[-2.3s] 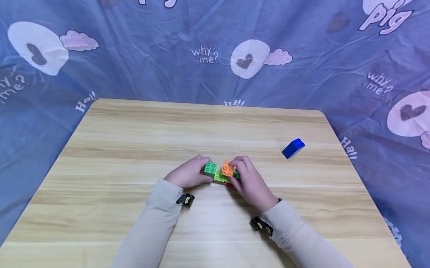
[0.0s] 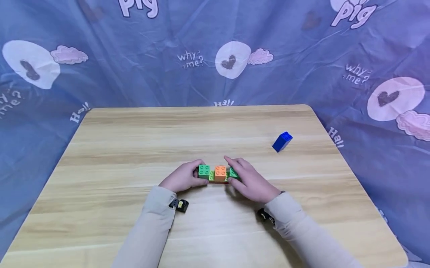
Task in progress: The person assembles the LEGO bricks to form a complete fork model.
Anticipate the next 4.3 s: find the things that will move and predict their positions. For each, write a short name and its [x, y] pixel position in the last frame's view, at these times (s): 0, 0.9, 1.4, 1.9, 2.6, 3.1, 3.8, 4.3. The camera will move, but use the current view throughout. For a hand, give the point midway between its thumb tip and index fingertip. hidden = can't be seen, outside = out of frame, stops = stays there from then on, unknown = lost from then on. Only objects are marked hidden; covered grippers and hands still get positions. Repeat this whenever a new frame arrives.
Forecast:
orange square LEGO brick: [220, 173] [222, 173] [217, 169] [223, 133] [224, 155] [216, 157] [218, 157] hidden
green, lime and red LEGO fork head: [220, 176] [221, 177] [217, 172] [223, 139] [223, 159] [217, 161] [218, 161] hidden
tall blue LEGO brick: [282, 141] [282, 141] [282, 143] [220, 169] [220, 176] stops
left hand: [211, 180] [214, 180] [210, 173] [215, 142] [216, 156] [212, 162] [210, 162] unknown
right hand: [230, 169] [236, 178] [289, 132] [228, 172] [237, 158] [233, 164] [229, 164] unknown

